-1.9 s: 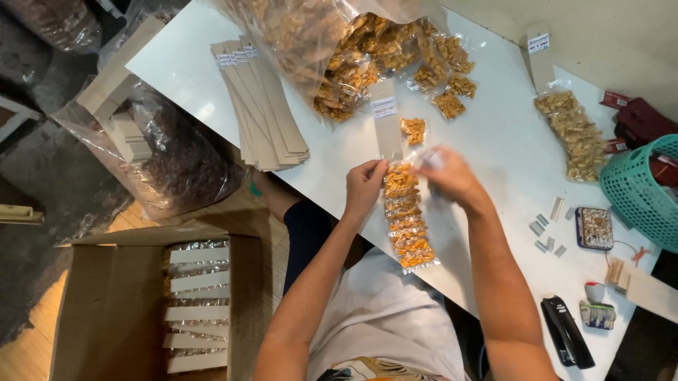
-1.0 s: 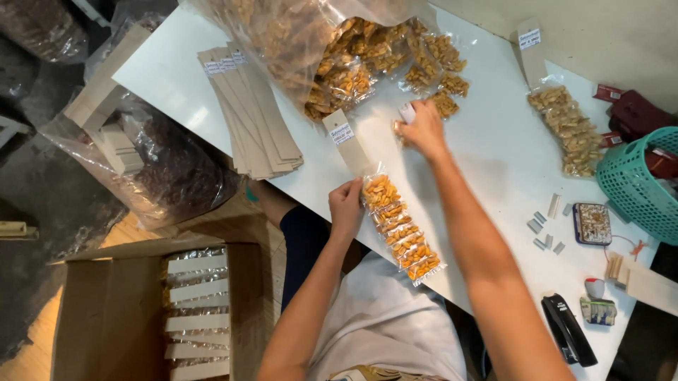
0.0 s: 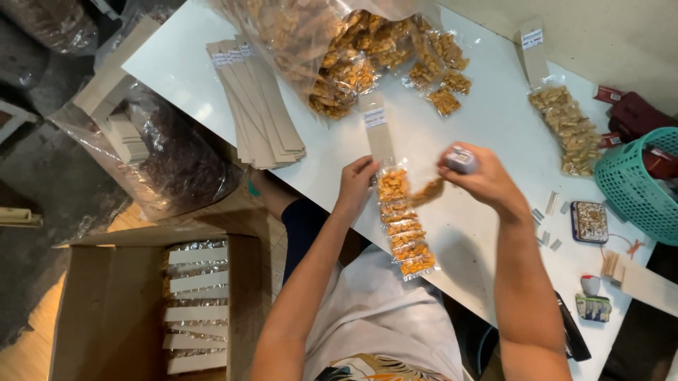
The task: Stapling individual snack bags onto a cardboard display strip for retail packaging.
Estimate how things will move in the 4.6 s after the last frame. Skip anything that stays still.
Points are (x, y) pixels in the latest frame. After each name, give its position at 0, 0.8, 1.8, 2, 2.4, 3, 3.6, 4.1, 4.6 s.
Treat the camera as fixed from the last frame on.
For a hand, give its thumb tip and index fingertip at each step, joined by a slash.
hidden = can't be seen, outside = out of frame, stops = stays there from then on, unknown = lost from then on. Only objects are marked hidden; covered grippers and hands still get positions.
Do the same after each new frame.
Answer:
small white stapler: (460, 161) (431, 143) (426, 222) (410, 207) (439, 150) (418, 137) (406, 120) (461, 114) (477, 147)
cardboard display strip: (392, 185) (396, 189) (381, 182) (382, 180) (393, 189) (402, 200) (398, 202) stops
small orange snack bag: (427, 192) (394, 171) (379, 166) (379, 165) (390, 176) (396, 190) (392, 185) (388, 178) (387, 181)
small orange snack bag: (444, 102) (444, 102) (444, 102) (444, 102) (444, 102) (444, 102) (444, 102) (441, 114) (447, 157)
left hand: (384, 161)/(383, 156) (375, 158)/(380, 165) (365, 155)/(367, 159) (364, 153)/(368, 158) (379, 160)/(380, 161) (383, 172)/(388, 174) (378, 169)/(381, 177) (377, 161)/(375, 161) (375, 164)/(373, 163)
right hand: (436, 174)/(439, 163) (413, 153)/(418, 140) (415, 235)/(408, 219) (404, 221)/(397, 202) (420, 147)/(424, 140) (416, 108)/(405, 130) (387, 104)/(394, 122) (447, 121)/(460, 109) (462, 153)/(477, 140)

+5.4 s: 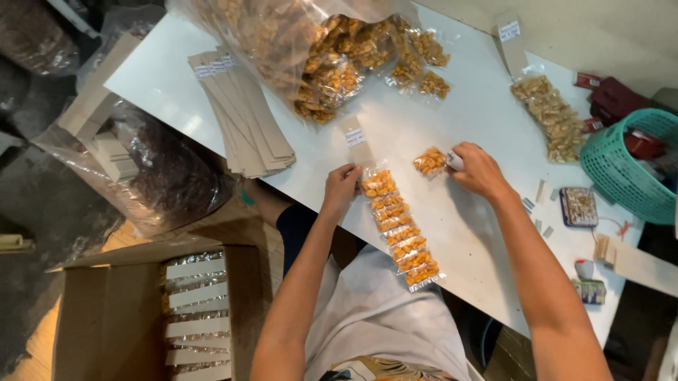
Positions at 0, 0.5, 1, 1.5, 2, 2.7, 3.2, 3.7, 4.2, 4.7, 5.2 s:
small white stapler: (454, 161) (414, 142) (420, 139) (402, 124) (437, 127) (425, 134) (413, 131) (443, 170) (440, 214) (335, 102) (354, 136)
cardboard display strip: (387, 203) (401, 204) (406, 207) (397, 212) (396, 217) (405, 213) (407, 211) (389, 201) (182, 279) (188, 288) (188, 288)
small orange snack bag: (429, 162) (396, 181) (401, 185) (391, 181) (380, 178) hidden hidden hidden hidden hidden hidden
small orange snack bag: (433, 85) (433, 85) (433, 85) (433, 85) (415, 125) (390, 170) (398, 174) (330, 239) hidden hidden hidden
left hand: (362, 167)/(363, 167) (376, 171)/(385, 163) (387, 167)/(392, 168) (374, 163)/(380, 169) (364, 157)/(365, 157) (380, 155)/(383, 156) (393, 158)/(394, 160) (316, 221)/(324, 225) (158, 299)/(151, 285) (281, 136)/(246, 128) (256, 134)/(254, 136)
right hand: (448, 170)/(452, 160) (395, 163)/(401, 145) (432, 100)/(418, 121) (392, 102)/(394, 121) (425, 133)/(436, 123) (416, 114)/(416, 126) (424, 91)/(411, 117) (474, 154)/(452, 129) (432, 186)/(432, 192) (337, 118)/(329, 93) (359, 146)/(339, 123)

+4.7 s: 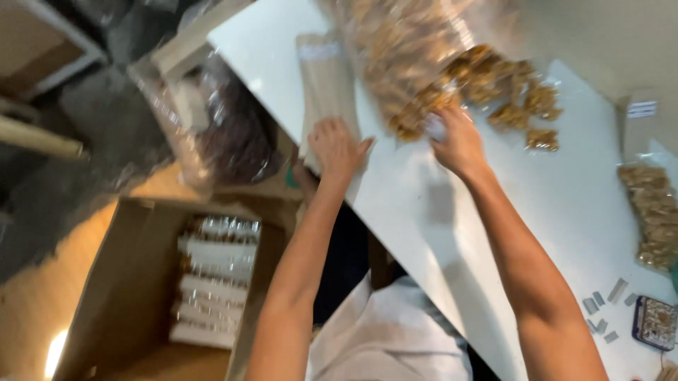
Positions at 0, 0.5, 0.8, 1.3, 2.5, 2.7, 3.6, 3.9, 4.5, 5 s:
small white stapler: (435, 127) (438, 165) hidden hidden (468, 269) (461, 271) (516, 281) (553, 268) (520, 243) (534, 235)
cardboard display strip: hidden (331, 106) (351, 124) (329, 149) (386, 154) (397, 159) (463, 184) (483, 183) (500, 180) (437, 165)
small orange snack bag: hidden (419, 171) (432, 198) (432, 198) (457, 251) (459, 249) (465, 303) (474, 298) (470, 284) (439, 266)
small orange snack bag: hidden hidden hidden hidden (528, 228) (528, 228) (528, 228) (528, 228) (528, 228) (507, 252)
heap of orange snack bags: (450, 90) (455, 98) (458, 99) (463, 130) (484, 152) stops
left hand: (368, 143)/(338, 124) (346, 134)/(341, 134) (347, 150)/(347, 135) (344, 196)/(332, 179) (392, 229)/(386, 222) (402, 232)/(397, 225) (459, 277)/(457, 270) (468, 278)/(466, 276) (463, 273)/(465, 271) (433, 243)/(425, 235)
right hand: (432, 143)/(434, 116) (440, 176)/(428, 147) (438, 141)/(427, 117) (449, 174)/(433, 155) (450, 275)/(470, 267) (451, 278)/(464, 267) (475, 277)/(489, 275) (579, 243)/(546, 251) (515, 214)/(501, 233) (511, 245)/(539, 233)

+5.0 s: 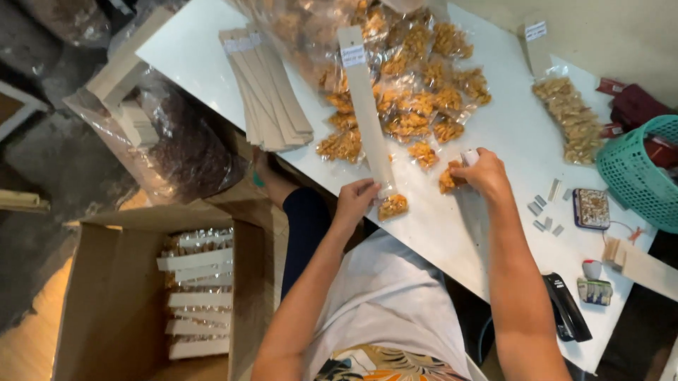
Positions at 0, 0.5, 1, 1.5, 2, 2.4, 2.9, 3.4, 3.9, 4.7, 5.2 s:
small white stapler: (469, 158) (426, 181) (438, 164) (431, 152) (454, 153) (461, 198) (454, 191) (436, 166) (447, 161) (385, 137) (459, 153)
cardboard display strip: (368, 114) (371, 114) (384, 120) (404, 107) (374, 137) (373, 128) (373, 136) (385, 134) (386, 136) (344, 156) (374, 158)
small orange snack bag: (450, 179) (402, 200) (411, 206) (409, 206) (409, 217) (403, 204) (402, 206) hidden hidden hidden hidden
small orange snack bag: (424, 155) (424, 155) (424, 155) (423, 158) (422, 162) (449, 179) (440, 173) (407, 204) (409, 202) (388, 211) (401, 214)
small orange snack bag: (375, 157) (375, 157) (375, 157) (375, 157) (375, 157) (375, 157) (375, 157) (375, 157) (375, 157) (371, 158) (414, 151)
left hand: (381, 185)/(376, 182) (394, 185)/(396, 186) (401, 191)/(401, 190) (401, 193)/(403, 193) (389, 191)/(390, 190) (388, 182)/(387, 181) (385, 178)/(385, 178) (392, 179)/(396, 180) (396, 182)/(399, 182) (365, 201)/(370, 204) (382, 198)/(381, 193)
right hand: (452, 171)/(475, 156) (404, 198)/(419, 175) (458, 128)/(442, 146) (421, 124)/(417, 146) (443, 160)/(452, 153) (455, 206)/(464, 194) (438, 196)/(459, 184) (422, 181)/(424, 173) (438, 142)/(435, 153) (364, 144)/(382, 138) (441, 156)/(453, 154)

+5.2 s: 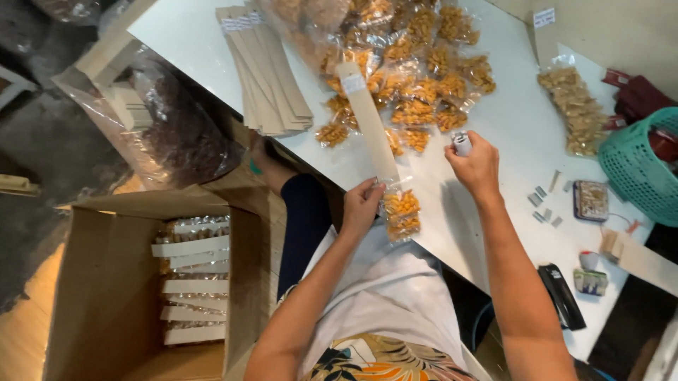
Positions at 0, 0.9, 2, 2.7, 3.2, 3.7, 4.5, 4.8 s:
small white stapler: (461, 143) (457, 193) (416, 147) (425, 135) (366, 151) (453, 166) (427, 139) (435, 127)
cardboard display strip: (374, 146) (371, 149) (381, 131) (399, 128) (340, 171) (379, 151) (403, 145) (408, 142)
small orange snack bag: (415, 140) (448, 172) (397, 189) (402, 195) (382, 202) (396, 194) hidden hidden
small orange snack bag: (332, 134) (332, 134) (332, 134) (332, 134) (345, 141) (424, 207) (409, 194) (409, 191)
left hand: (381, 187)/(380, 182) (377, 174)/(375, 170) (384, 168)/(386, 171) (390, 180)/(394, 180) (359, 196)/(365, 201) (382, 173)/(382, 168) (396, 177)/(400, 177) (399, 176)/(404, 175)
right hand: (443, 146)/(454, 143) (442, 197)/(459, 192) (397, 168)/(404, 151) (416, 107)/(409, 132) (370, 163)/(368, 147) (429, 188)/(428, 164) (424, 104)/(416, 124) (421, 100)/(416, 127)

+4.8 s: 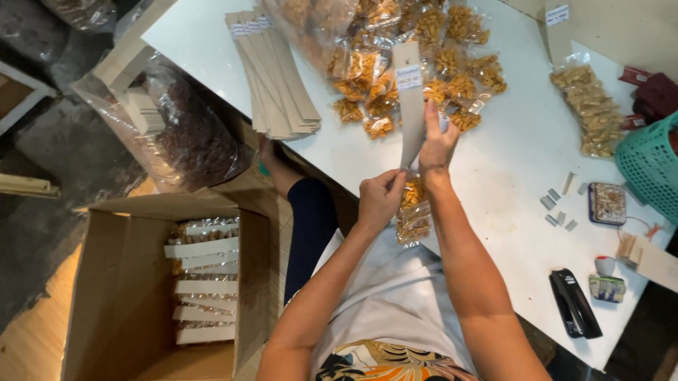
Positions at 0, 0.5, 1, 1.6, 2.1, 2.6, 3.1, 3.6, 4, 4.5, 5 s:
small white stapler: (436, 127) (482, 96) (440, 134) (450, 129) (445, 114) (477, 154) (529, 172) (479, 170) (441, 135) (452, 124) (456, 103)
cardboard display strip: (411, 143) (387, 155) (403, 146) (405, 146) (418, 150) (397, 173) (393, 170) (399, 168) (412, 164) (422, 165) (412, 176)
small orange snack bag: (412, 192) (401, 181) hidden hidden hidden hidden hidden hidden hidden hidden hidden
small orange snack bag: (465, 119) (466, 114) (410, 174) (414, 176) (420, 180) (404, 185) (404, 184) (405, 184) hidden hidden hidden
small orange snack bag: hidden hidden hidden hidden hidden (454, 160) (487, 162) (461, 164) (413, 175) (423, 178) (415, 182)
left hand: (401, 177)/(407, 176) (384, 161)/(382, 160) (392, 152)/(399, 155) (405, 155)/(405, 158) (402, 163)/(407, 166) (387, 169)/(388, 171) (389, 166)/(388, 167) (390, 161)/(387, 159) (397, 158)/(403, 156) (409, 159)/(414, 162) (397, 165)/(402, 168)
right hand: (422, 101)/(418, 128) (475, 106)/(483, 89) (420, 157)/(424, 136) (432, 120)/(434, 117) (436, 92)/(428, 114) (458, 162)/(481, 149) (521, 179)/(532, 165) (467, 180)/(476, 169) (421, 156)/(424, 137) (462, 86)/(451, 106) (433, 95)/(442, 106)

